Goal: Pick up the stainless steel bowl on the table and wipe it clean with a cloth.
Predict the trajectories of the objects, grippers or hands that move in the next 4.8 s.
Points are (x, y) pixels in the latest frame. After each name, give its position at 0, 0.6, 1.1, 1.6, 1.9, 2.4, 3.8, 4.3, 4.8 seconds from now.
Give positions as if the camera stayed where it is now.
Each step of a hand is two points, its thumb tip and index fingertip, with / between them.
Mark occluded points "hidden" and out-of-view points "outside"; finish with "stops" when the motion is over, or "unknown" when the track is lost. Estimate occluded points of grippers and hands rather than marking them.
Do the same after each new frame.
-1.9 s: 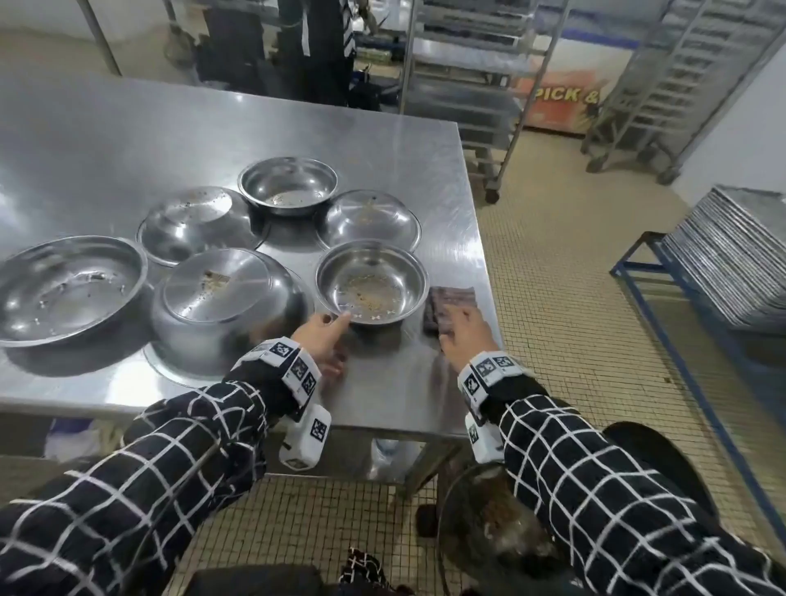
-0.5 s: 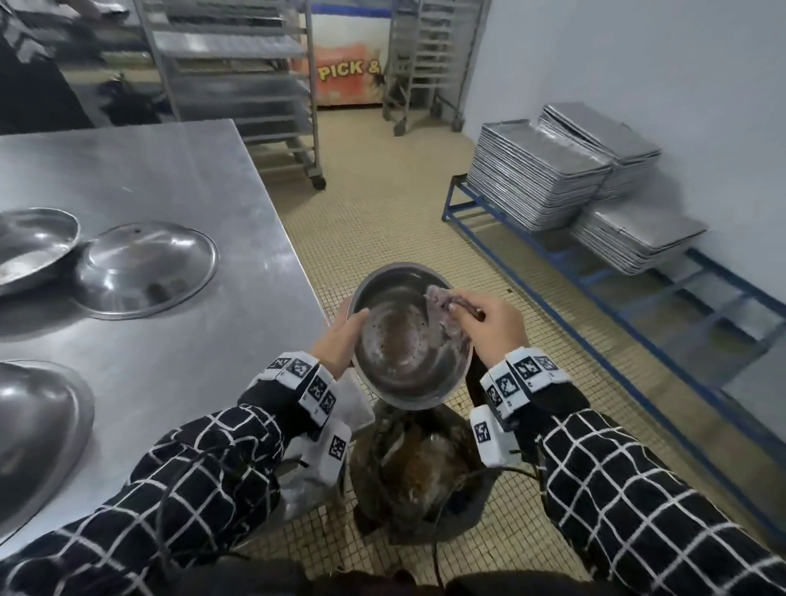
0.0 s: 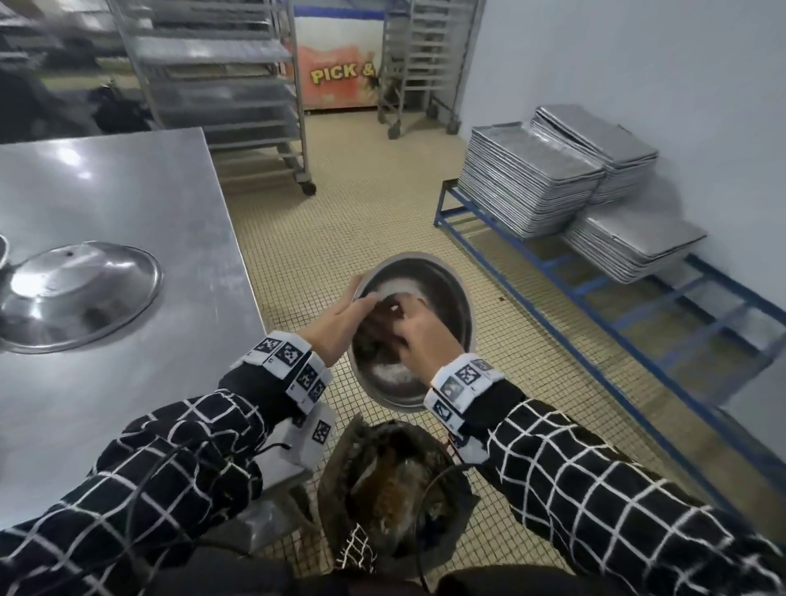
small stainless steel bowl: (413, 329) (427, 293) (440, 283) (417, 287) (412, 282) (405, 275) (401, 269) (398, 288) (375, 258)
grey-brown cloth: (386, 320) (434, 275) (423, 319) (435, 261) (389, 294) (404, 338) (454, 264) (469, 277) (450, 303)
left hand: (376, 290)/(385, 279) (409, 257)/(415, 237) (405, 269)/(420, 235) (400, 253)/(407, 238) (389, 244)/(396, 235) (382, 252)/(387, 226) (372, 233)/(379, 212) (362, 260)/(347, 224) (331, 254)/(333, 242)
right hand: (390, 340)/(382, 328) (444, 288)/(440, 274) (414, 328)/(412, 321) (437, 268)/(435, 253) (388, 314)/(373, 298) (410, 337)/(404, 334) (433, 286)/(458, 257) (452, 279)/(455, 287) (452, 291)/(442, 302)

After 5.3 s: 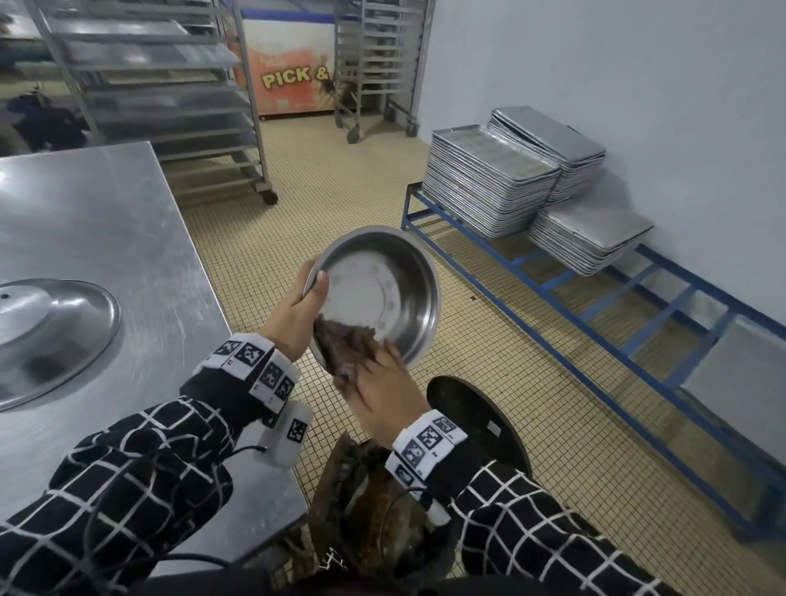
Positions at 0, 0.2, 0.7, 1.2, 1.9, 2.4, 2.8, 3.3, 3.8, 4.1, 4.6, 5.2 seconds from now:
small stainless steel bowl: (373, 300) (371, 300) (377, 297) (379, 336) (350, 289) (353, 301) (355, 302) (351, 312) (357, 340) (363, 288) (329, 305) (334, 301)
grey-brown cloth: (345, 345) (362, 341) (392, 322) (440, 302) (420, 329) (322, 348) (324, 347) (398, 312) (417, 299) (433, 308) (362, 315) (309, 349)
left hand: (325, 271)/(331, 257) (328, 262)/(334, 248) (336, 261)/(347, 250) (339, 281)/(350, 302) (307, 294)/(308, 283) (296, 278)/(292, 260) (303, 278)/(304, 256) (303, 277)/(313, 261) (318, 301)/(328, 309) (336, 320)/(311, 276) (286, 281)/(288, 284) (284, 273)/(285, 255)
right hand: (338, 378)/(335, 345) (362, 374)/(357, 343) (391, 348)/(393, 311) (431, 306)/(432, 303) (422, 321)/(414, 330) (315, 380)/(305, 343) (307, 377)/(303, 338) (387, 343)/(388, 302) (407, 306)/(404, 309) (418, 306)/(416, 309) (351, 327)/(345, 313) (297, 378)/(294, 343)

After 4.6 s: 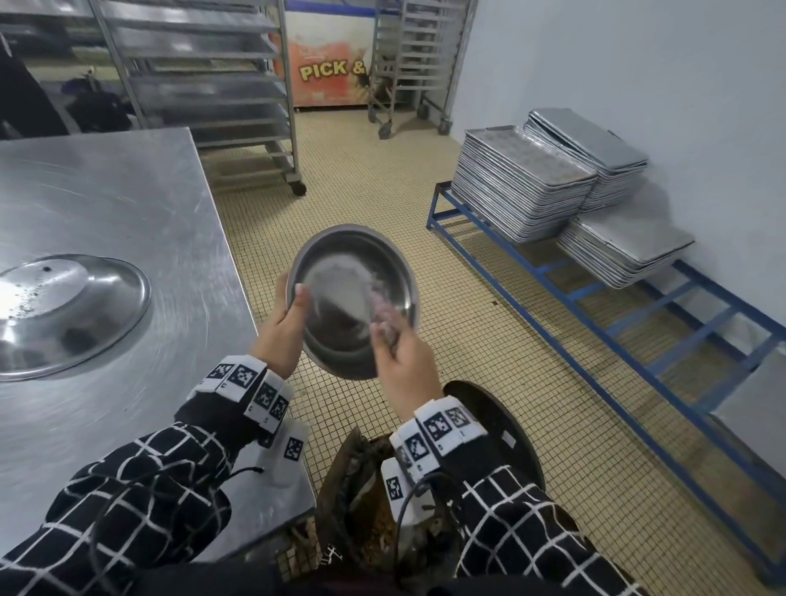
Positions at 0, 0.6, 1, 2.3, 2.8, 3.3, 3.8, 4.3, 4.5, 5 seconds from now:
small stainless steel bowl: (351, 301) (357, 298) (351, 327) (374, 359) (380, 310) (383, 350) (388, 303) (384, 358) (383, 361) (387, 296)
grey-brown cloth: (384, 315) (328, 344) (382, 338) (427, 313) (448, 321) (445, 314) (455, 321) (444, 315) (443, 316) (458, 313)
left hand: (311, 275)/(313, 277) (310, 266)/(312, 248) (311, 277)/(326, 273) (331, 304)/(350, 322) (318, 296)/(339, 294) (340, 309)/(350, 323) (331, 301)/(338, 290) (341, 307)/(353, 324) (331, 309)/(343, 335) (342, 303)/(329, 282)
right hand: (372, 326)/(367, 311) (315, 373)/(314, 337) (365, 367)/(370, 340) (427, 315)/(421, 313) (448, 320)/(446, 319) (443, 317)/(434, 314) (452, 322)/(449, 324) (440, 317)/(435, 318) (441, 316)/(435, 318) (455, 311)/(450, 312)

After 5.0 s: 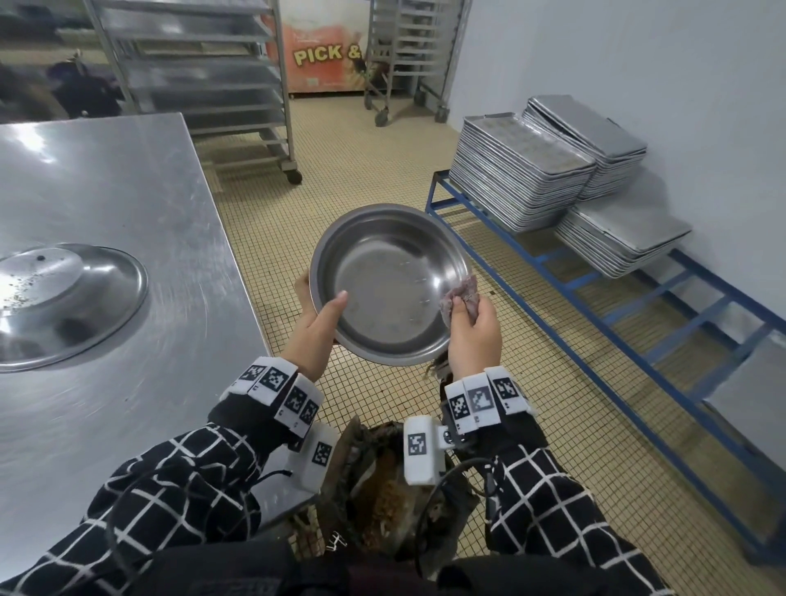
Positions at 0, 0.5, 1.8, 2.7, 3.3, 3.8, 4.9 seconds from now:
small stainless steel bowl: (389, 284) (376, 287) (376, 282) (396, 336) (410, 303) (416, 295) (411, 313)
grey-brown cloth: (461, 301) (447, 310) (420, 312) (437, 318) (429, 310) (471, 294) (447, 264)
left hand: (345, 291)/(330, 270) (321, 272)/(336, 269) (336, 252)/(335, 233) (363, 304)/(363, 320) (376, 277)/(386, 289) (363, 261)/(386, 269) (366, 269)/(386, 279)
right hand: (458, 299)/(453, 300) (445, 311)/(430, 325) (422, 311)/(420, 294) (434, 317)/(428, 323) (415, 341)/(432, 299) (468, 314)/(488, 282) (428, 297)/(443, 257)

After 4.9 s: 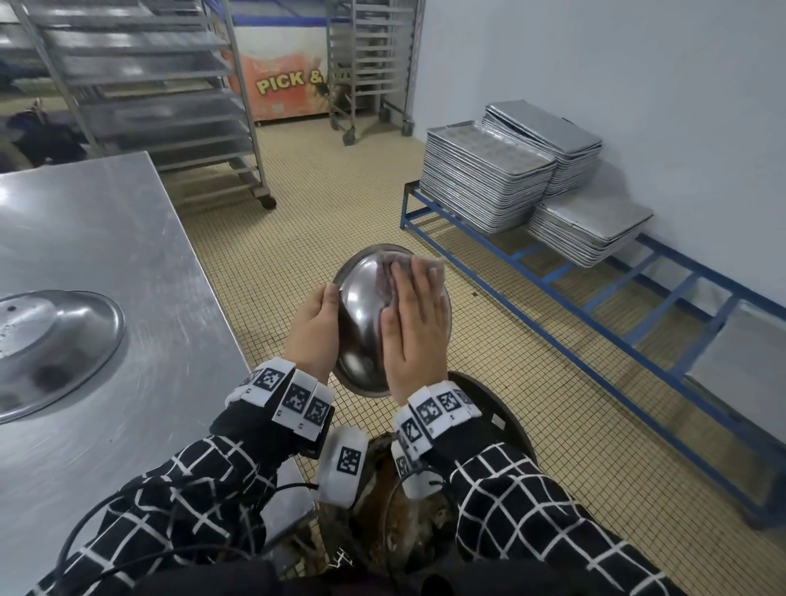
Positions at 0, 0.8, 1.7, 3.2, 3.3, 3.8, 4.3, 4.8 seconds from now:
small stainless steel bowl: (383, 320) (368, 347) (380, 350) (374, 333) (378, 338) (383, 362) (377, 334) (361, 330)
grey-brown cloth: (411, 269) (397, 294) (450, 326) (421, 290) (440, 308) (414, 307) (428, 293) (397, 269)
left hand: (335, 282)/(355, 290) (342, 288)/(357, 306) (327, 301)/(346, 313) (338, 291)/(351, 308) (330, 294)/(345, 313) (360, 321)/(363, 330) (337, 296)/(352, 308) (343, 287)/(357, 305)
right hand: (397, 303)/(407, 263) (409, 312)/(407, 290) (455, 318)/(440, 317) (426, 299)/(421, 283) (443, 305)/(431, 298) (413, 301)/(409, 306) (427, 307)/(431, 291) (388, 302)/(401, 266)

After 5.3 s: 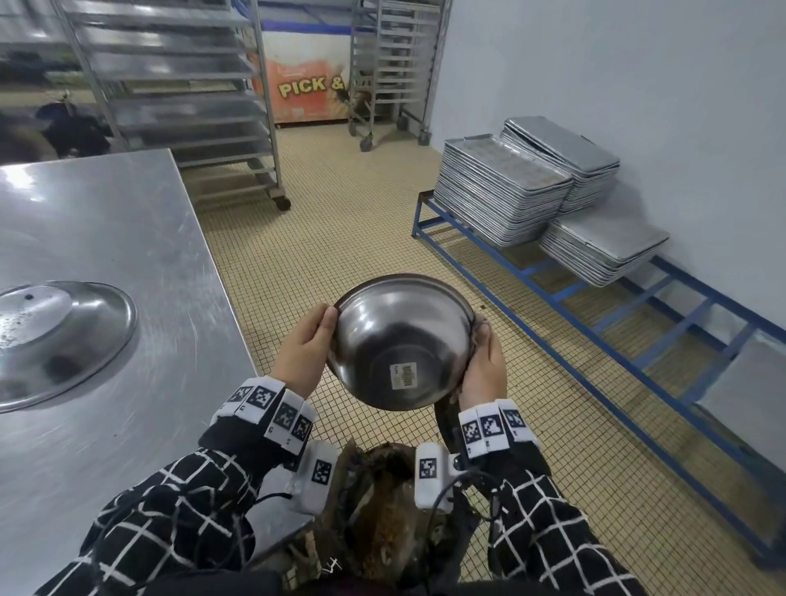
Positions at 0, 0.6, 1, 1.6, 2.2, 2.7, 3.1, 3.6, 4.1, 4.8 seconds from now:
small stainless steel bowl: (402, 342) (384, 363) (387, 345) (396, 338) (390, 371) (382, 352) (335, 391) (174, 456) (69, 475) (38, 480)
grey-brown cloth: (478, 331) (406, 306) (446, 333) (468, 318) (433, 322) (441, 347) (400, 404) (273, 406) (179, 419) (120, 355)
left hand: (335, 310)/(348, 322) (359, 310)/(365, 331) (334, 308)/(353, 325) (335, 297)/(357, 314) (360, 326)/(367, 345) (330, 319)/(340, 342) (266, 385)/(275, 385) (87, 512)/(57, 493) outside outside
right hand: (485, 320)/(467, 316) (417, 312)/(422, 301) (445, 342)/(454, 319) (469, 322)/(458, 306) (434, 321)/(431, 320) (450, 336)/(431, 344) (380, 370)/(371, 365) (252, 425)/(255, 408) (151, 443)/(165, 406) (105, 353)/(101, 350)

